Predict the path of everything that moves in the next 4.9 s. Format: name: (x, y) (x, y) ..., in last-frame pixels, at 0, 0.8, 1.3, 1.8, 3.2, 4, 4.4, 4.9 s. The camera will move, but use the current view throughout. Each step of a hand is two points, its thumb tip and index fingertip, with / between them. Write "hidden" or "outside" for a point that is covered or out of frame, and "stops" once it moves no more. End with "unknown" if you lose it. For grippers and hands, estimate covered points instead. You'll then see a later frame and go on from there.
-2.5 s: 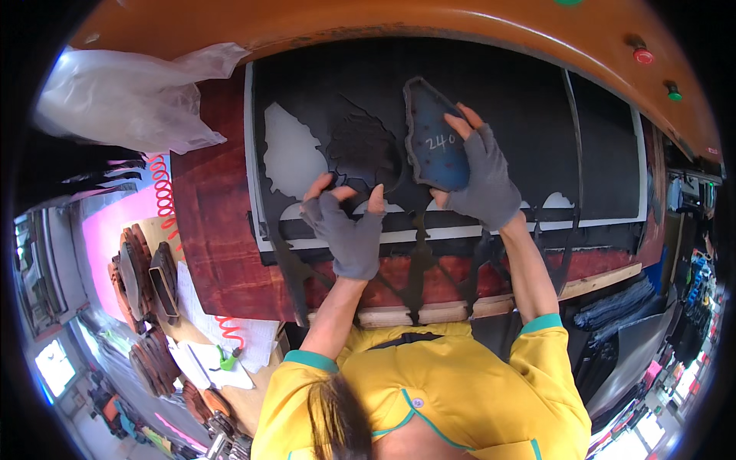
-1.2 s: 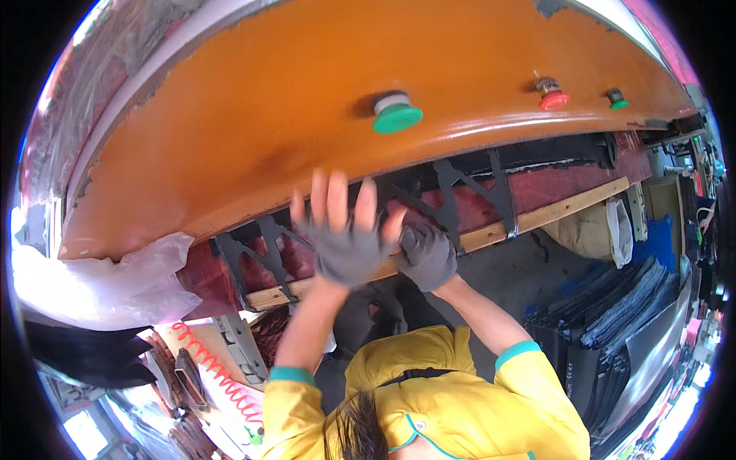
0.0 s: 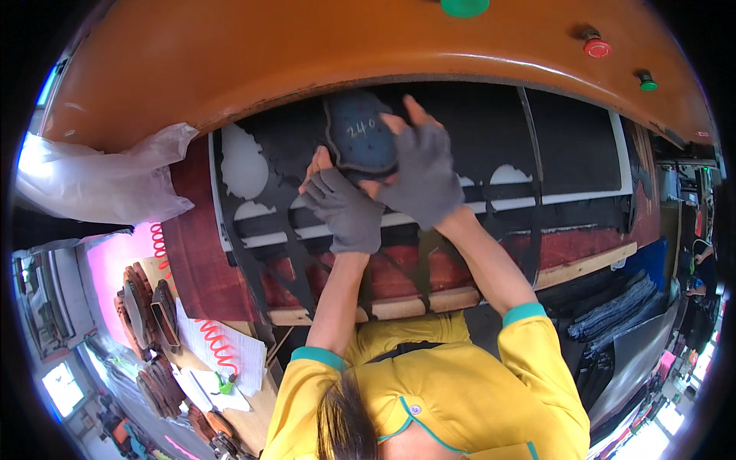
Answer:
blue metal cutting die marked 240: (361, 132) (443, 180) (431, 129) hidden (411, 141) (489, 163) (495, 151) (494, 101)
red sliding press table with wooden edge: (397, 267) (397, 267) (425, 266) (429, 193) (459, 292) stops
left hand: (371, 179)/(327, 152) (392, 240)/(357, 230) (408, 193)/(393, 170) (463, 72)/(450, 25) (417, 187)/(387, 143) (454, 233)/(448, 206) (456, 217)/(452, 193) (484, 89)/(448, 34)
right hand: (378, 176)/(395, 118) (446, 228)/(460, 158) (433, 176)/(467, 124) (427, 218)/(441, 211) (416, 180)/(423, 120) (490, 207)/(513, 152) (490, 198)/(521, 162) (493, 165)/(528, 140)

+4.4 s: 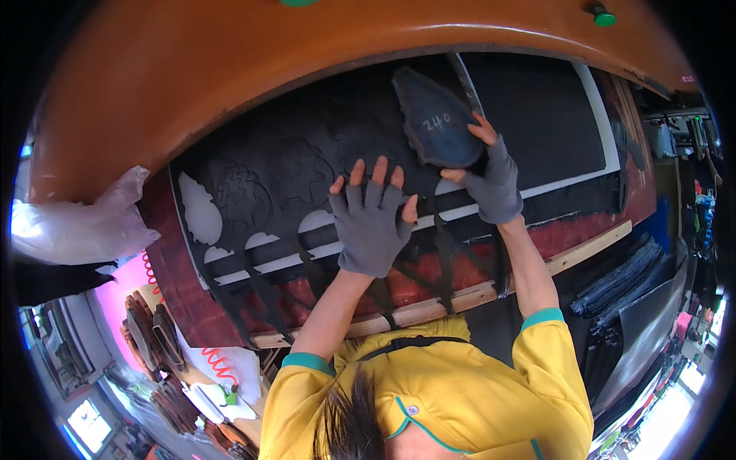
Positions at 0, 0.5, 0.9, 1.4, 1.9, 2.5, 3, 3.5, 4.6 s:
blue metal cutting die marked 240: (438, 120) (424, 67) (424, 67) (424, 67) (424, 67) (448, 151) (488, 200) (434, 123) hidden
red sliding press table with wooden edge: (414, 274) (414, 274) (391, 172) (386, 175) (399, 220) (418, 298) stops
large black sheet with cutouts: (345, 155) (345, 155) (345, 155) (345, 155) (345, 155) (345, 155) (340, 250) (320, 278) (273, 295)
left hand: (407, 198)/(396, 172) (375, 52)/(308, 12) (357, 134)/(305, 99) (356, 205)/(347, 199) (383, 264)/(365, 254) (401, 277)/(379, 245) (399, 339)/(410, 309) (384, 338)/(380, 329) (370, 364)/(372, 347)
right hand: (444, 171)/(469, 125) (437, 135)/(468, 98) (403, 175)/(418, 161) (414, 161)/(431, 158) (443, 228)/(454, 227) (449, 198)/(442, 141) (521, 251)/(489, 179) (450, 184)/(432, 102) (242, 59)/(249, 52)

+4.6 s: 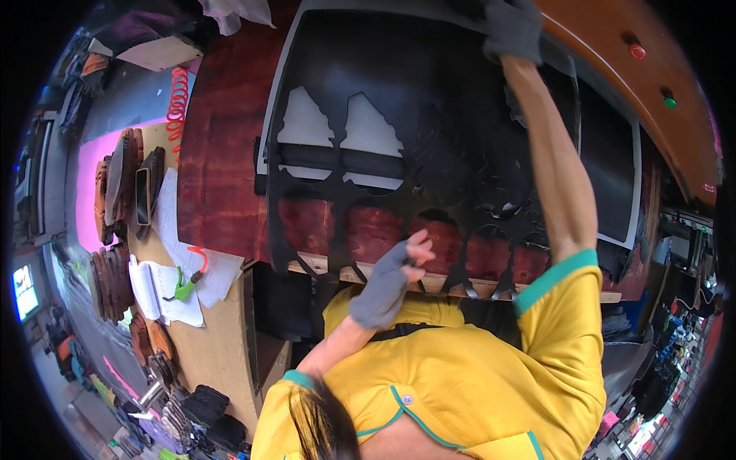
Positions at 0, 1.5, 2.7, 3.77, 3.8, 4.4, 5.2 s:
blue metal cutting die marked 240: hidden (528, 94) (528, 94) (528, 94) (528, 94) (527, 81) (536, 111)
large black sheet with cutouts: (414, 127) (453, 127) (452, 121) (427, 108) stops
stack of black cut pieces: hidden (481, 173) (519, 182) (503, 178) (503, 177) (246, 145) (227, 166)
left hand: (417, 277)/(427, 258) (465, 233)/(469, 222) (512, 237)/(520, 245) (510, 188)/(516, 163) (509, 187)/(518, 164) (234, 161)/(236, 144) (300, 118)/(290, 97)
right hand: outside (490, 218)/(498, 179) (543, 202)/(553, 172) (547, 147)/(540, 138) (542, 142)/(535, 141) (520, 92)/(554, 75) (519, 128)/(561, 112)

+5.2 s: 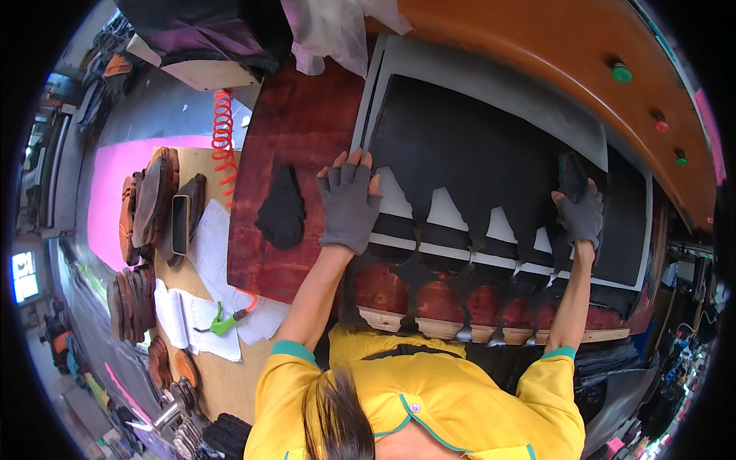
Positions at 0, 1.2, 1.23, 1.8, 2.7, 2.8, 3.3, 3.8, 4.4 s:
blue metal cutting die marked 240: (572, 178) (416, 137) (416, 137) (416, 137) (416, 137) (416, 137) (416, 137) (408, 104) (471, 128)
red sliding press table with wooden edge: (439, 301) (439, 301) (439, 301) (456, 236) (469, 180) (473, 172) (464, 203) (445, 266) (445, 266)
left hand: (375, 177)/(366, 153) (397, 212)/(392, 182) (399, 211)/(392, 181) (429, 118)/(423, 80) (437, 183)/(433, 168) (443, 181)/(438, 170) (446, 207)/(438, 196) (415, 167)/(391, 137) (406, 166)/(401, 149)
right hand: (557, 195)/(591, 179) (456, 253)/(484, 221) (463, 264)/(488, 238) (479, 245)/(488, 250) (487, 183)/(496, 187) (490, 180)/(498, 186) (494, 216)/(500, 221) (394, 131)/(417, 82) (458, 162)/(481, 109)

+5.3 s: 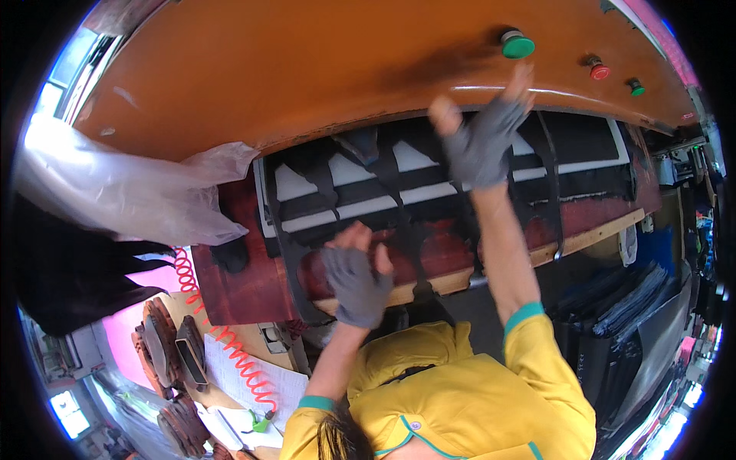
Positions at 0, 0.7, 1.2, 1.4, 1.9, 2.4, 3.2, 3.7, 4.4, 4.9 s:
blue metal cutting die marked 240: (360, 144) (360, 144) (360, 144) (360, 144) (381, 204) (439, 196) (426, 127) (426, 127) (426, 127) (418, 170)
red sliding press table with wooden edge: (425, 253) (423, 210) (428, 242) (430, 332) (430, 332) (430, 332) (448, 229) (431, 197) (439, 232) (458, 297)
left hand: (381, 249)/(367, 229) (404, 238)/(392, 237) (413, 273)/(402, 274) (393, 236)/(357, 226) (390, 259)/(364, 244) (422, 262)/(420, 238) (415, 211)/(402, 189) (428, 234)/(419, 224) (440, 262)/(430, 258) (449, 223)/(399, 199)
right hand: (424, 111)/(519, 63) (423, 240)/(430, 231) (435, 270)/(442, 267) (416, 253)/(426, 232) (392, 248)/(382, 162) (438, 240)/(459, 191) (434, 94)/(537, 42) (444, 236)/(450, 206) (458, 253)/(466, 236) (415, 208)/(424, 149)

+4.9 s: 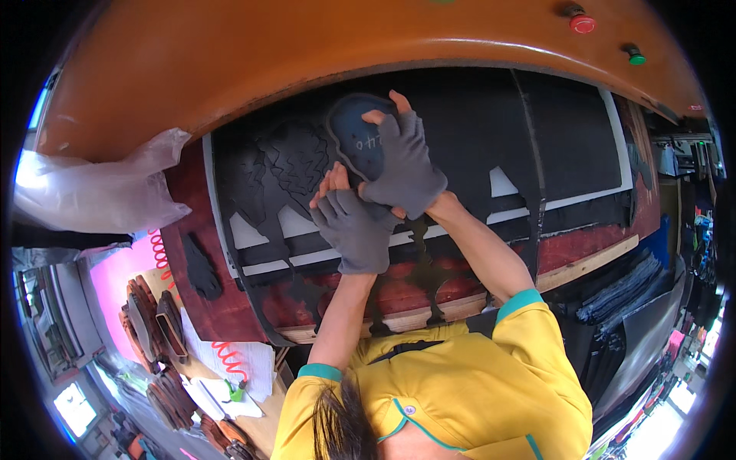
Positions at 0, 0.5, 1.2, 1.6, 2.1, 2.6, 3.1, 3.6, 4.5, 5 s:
blue metal cutting die marked 240: (361, 136) (454, 152) (434, 103) hidden hidden hidden (432, 105) (435, 158) (509, 148) (493, 88)
red sliding press table with wooden edge: (408, 276) (408, 276) (430, 262) (432, 188) (426, 161) (430, 162) (472, 289) (472, 289) (472, 289) (484, 244)
left hand: (402, 193)/(341, 168) (395, 221)/(374, 199) (403, 162)/(391, 139) (490, 8)/outside (407, 199)/(383, 177) (410, 200)/(388, 194) (446, 172)/(405, 133) (463, 223)/(418, 179) (460, 235)/(441, 207) (443, 156)/(422, 125)
right hand: (364, 176)/(372, 111) (443, 194)/(466, 116) (426, 140)/(467, 91) (428, 217)/(436, 207) (417, 186)/(427, 179) (420, 187)/(432, 184) (437, 153)/(483, 97) (432, 203)/(438, 130) (498, 190)/(531, 153) (481, 115)/(520, 82)

